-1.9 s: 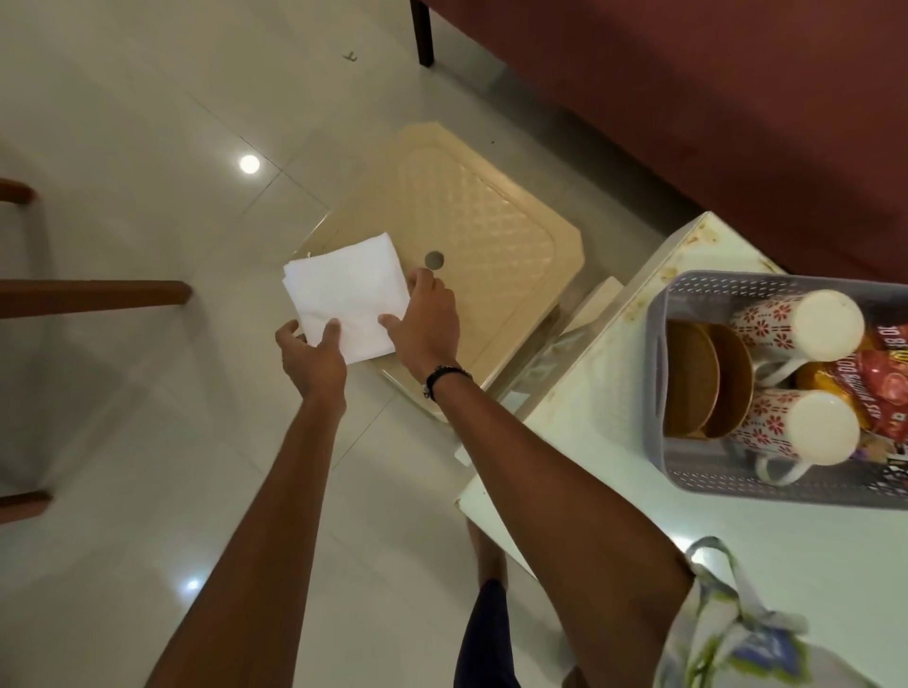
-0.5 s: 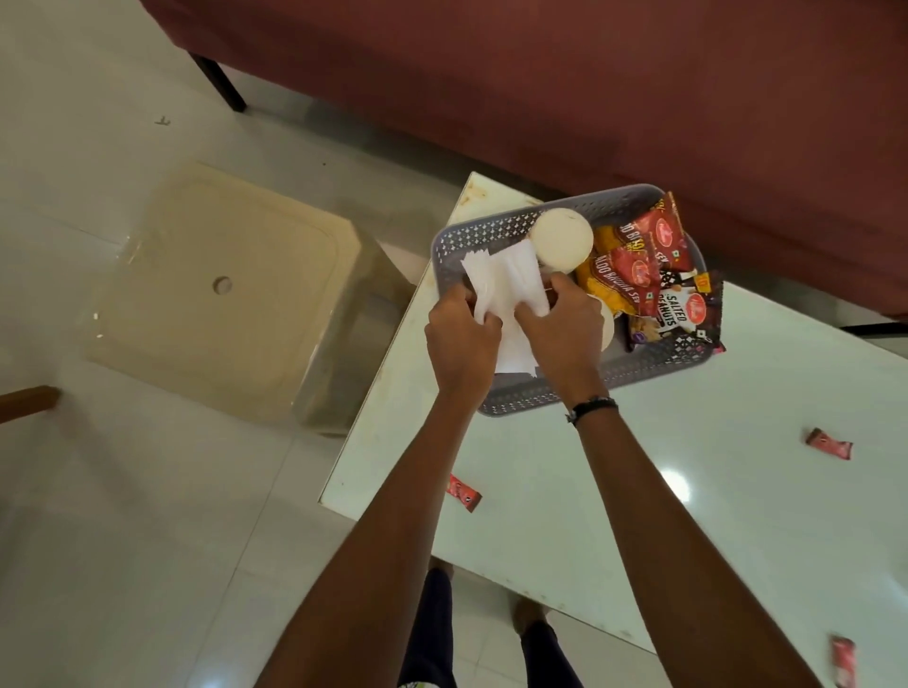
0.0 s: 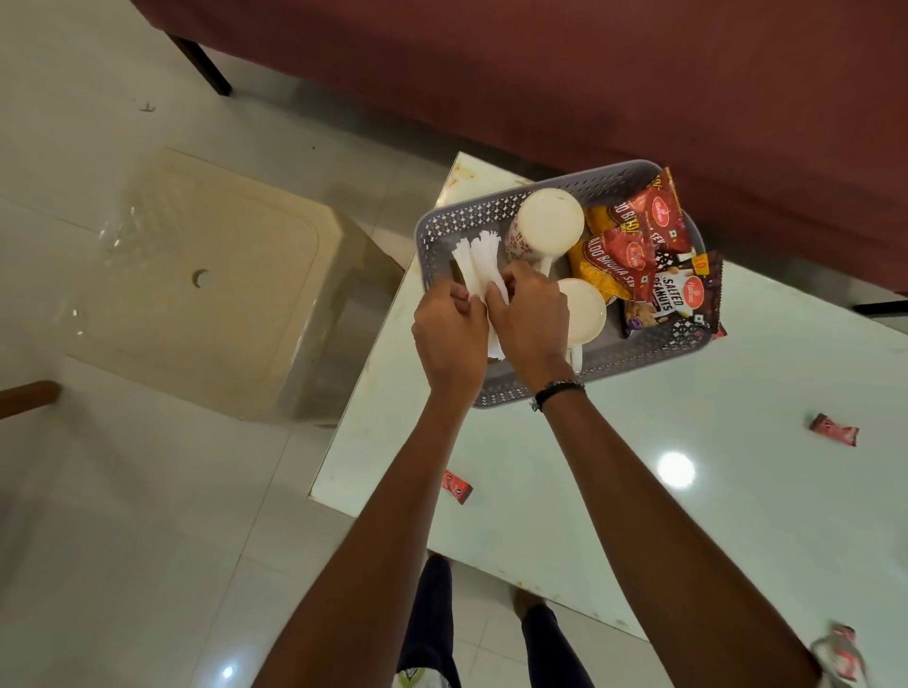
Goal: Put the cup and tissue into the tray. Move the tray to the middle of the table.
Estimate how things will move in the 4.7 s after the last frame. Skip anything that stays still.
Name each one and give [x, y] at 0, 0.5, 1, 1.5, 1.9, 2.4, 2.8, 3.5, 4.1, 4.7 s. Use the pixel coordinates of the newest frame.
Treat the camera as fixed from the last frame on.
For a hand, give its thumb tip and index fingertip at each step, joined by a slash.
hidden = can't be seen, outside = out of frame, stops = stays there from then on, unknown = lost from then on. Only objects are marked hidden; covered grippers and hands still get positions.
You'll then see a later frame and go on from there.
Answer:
white tissue stack: [482, 284] [482, 281] [483, 290] [487, 300] [698, 471] stops
grey perforated tray: [563, 284] [563, 284] [563, 284] [563, 284] [562, 288] [572, 301] [695, 443] [751, 536] [747, 500] [755, 491]
left hand: [475, 293]/[467, 300] [487, 293]/[479, 304] [487, 298]/[478, 311] [495, 313]/[490, 307] [441, 301]/[442, 307] [433, 282]/[452, 307] [549, 360]/[568, 398] [648, 440]/[657, 478] [647, 411]/[652, 448] [654, 401]/[654, 437]
right hand: [495, 281]/[504, 272] [504, 277]/[503, 281] [503, 294]/[507, 294] [513, 298]/[515, 303] [729, 232]/[712, 242] [715, 259]/[693, 268] [877, 454]/[872, 463] outside/[879, 574] [899, 538]/[868, 529] outside/[872, 522]

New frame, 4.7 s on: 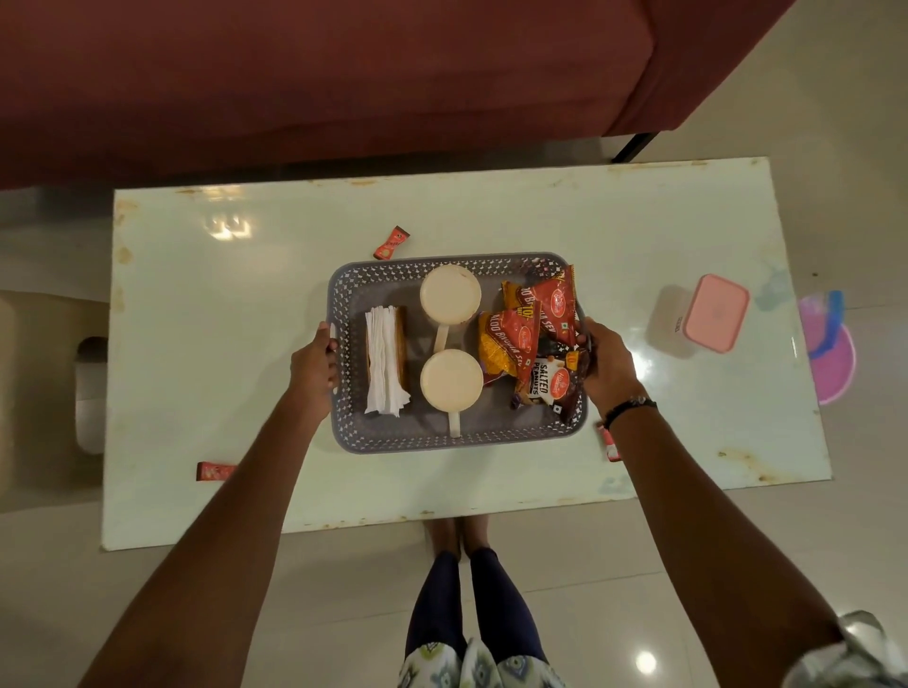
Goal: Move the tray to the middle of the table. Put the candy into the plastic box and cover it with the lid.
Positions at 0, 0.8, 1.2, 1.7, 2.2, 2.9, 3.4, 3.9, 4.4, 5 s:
clear plastic box: [704, 315] [704, 315] [713, 313] [695, 315] [693, 331] [699, 323] [670, 303] [658, 304] stops
pink lid: [717, 312] [717, 312] [725, 307] [706, 311] [729, 322] [766, 322] [763, 326] [763, 334] [728, 302] [729, 298]
left hand: [327, 320]/[335, 349] [383, 329]/[372, 320] [605, 315]/[606, 301] [690, 323]/[670, 317] [732, 293]/[708, 301] [701, 298]/[707, 305] [688, 304]/[659, 297] [671, 323]/[647, 310] [671, 323]/[642, 311] [634, 434]/[622, 420]
right hand: [579, 321]/[561, 329] [628, 326]/[627, 325] [695, 323]/[718, 306] [685, 329]/[731, 285] [733, 338]/[735, 282] [777, 335]/[766, 280] [778, 325]/[763, 289] [789, 324]/[754, 317] [760, 302]/[755, 287] [688, 390]/[683, 371]

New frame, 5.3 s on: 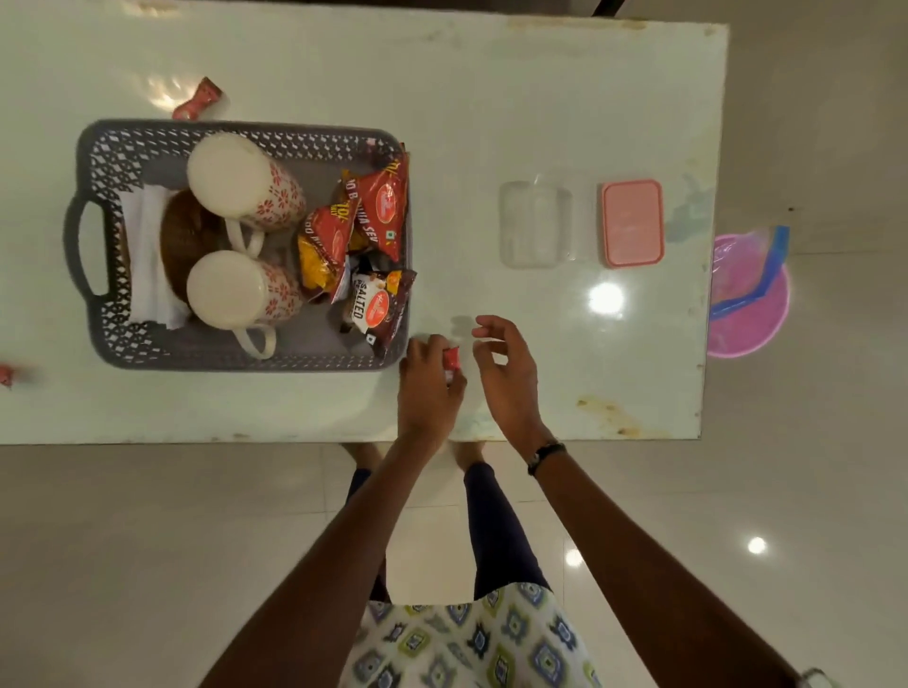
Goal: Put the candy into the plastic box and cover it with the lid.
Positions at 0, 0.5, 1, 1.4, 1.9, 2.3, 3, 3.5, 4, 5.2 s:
red wrapped candy: [451, 360] [424, 315] [386, 273] [400, 276] [531, 224] [553, 220] stops
red wrapped candy: [406, 152] [412, 152] [417, 152] [419, 171] [579, 284] [594, 262] hidden hidden hidden [565, 236]
red wrapped candy: [197, 99] [197, 99] [197, 99] [197, 99] [197, 99] [197, 99] [197, 99] [193, 104] [196, 79] [119, 198]
red wrapped candy: [6, 374] [6, 374] [6, 374] [6, 374] [6, 374] [6, 374] [6, 374] [6, 374] [6, 374] [102, 250]
left hand: [460, 368]/[449, 346] [419, 308]/[419, 303] [385, 261]/[379, 256] [399, 263]/[400, 259] [553, 216]/[547, 210] [531, 240]/[528, 212] [407, 186]/[405, 157] [80, 151]/[68, 129] [7, 208]/outside [51, 242]/[83, 240]
right hand: [483, 348]/[480, 324] [414, 187]/[402, 145] [433, 190]/[422, 165] [440, 173]/[420, 162] [581, 281]/[578, 271] [597, 256]/[595, 245] [473, 147]/[457, 142] [193, 80]/[161, 74] [164, 85]/[179, 99] [48, 198]/[53, 203]

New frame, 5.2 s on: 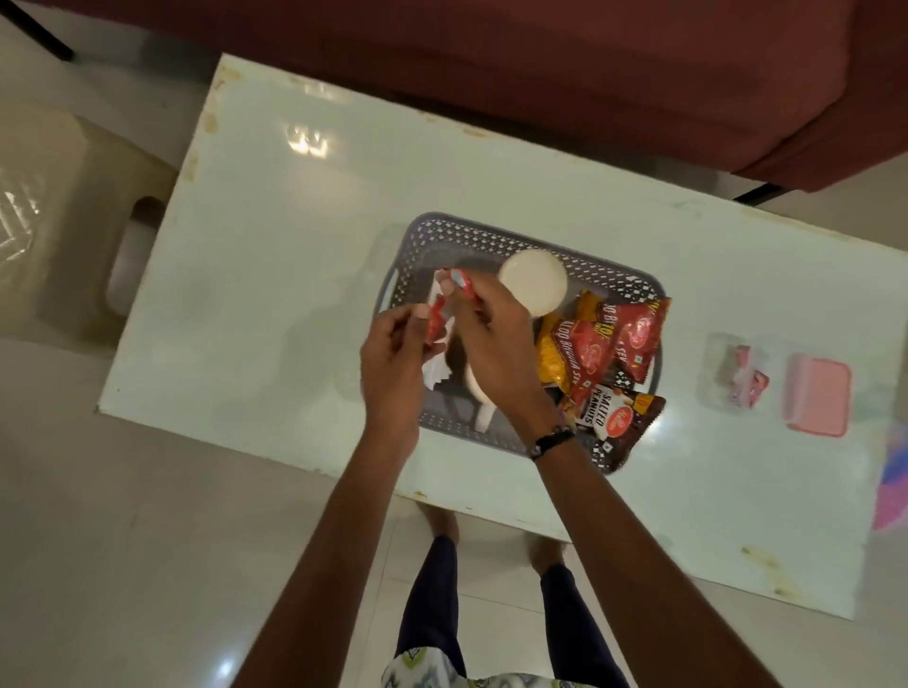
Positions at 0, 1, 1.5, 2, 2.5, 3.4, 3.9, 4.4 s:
clear plastic box: [741, 373] [741, 373] [741, 373] [741, 373] [742, 374] [743, 368] [681, 388] [661, 392]
pink lid: [820, 396] [820, 396] [819, 389] [826, 389] [776, 367] [766, 365] [698, 385] [677, 390]
red wrapped candy: [461, 284] [833, 423] [770, 401] [770, 401] hidden hidden hidden hidden
red wrapped candy: [434, 321] [769, 366] [766, 370] [766, 370] hidden hidden hidden hidden
left hand: [420, 311]/[428, 310] [789, 383]/[769, 379] [755, 390]/[748, 365] [747, 390]/[746, 360] [757, 385]/[745, 358] [752, 367]/[749, 356] [680, 379]/[671, 361] [673, 404]/[662, 363]
right hand: [451, 284]/[438, 284] [848, 423]/[836, 411] [810, 404]/[867, 399] [819, 399]/[863, 383] [772, 368]/[804, 349] [745, 380]/[793, 350] [747, 391]/[763, 361] [716, 394]/[713, 388]

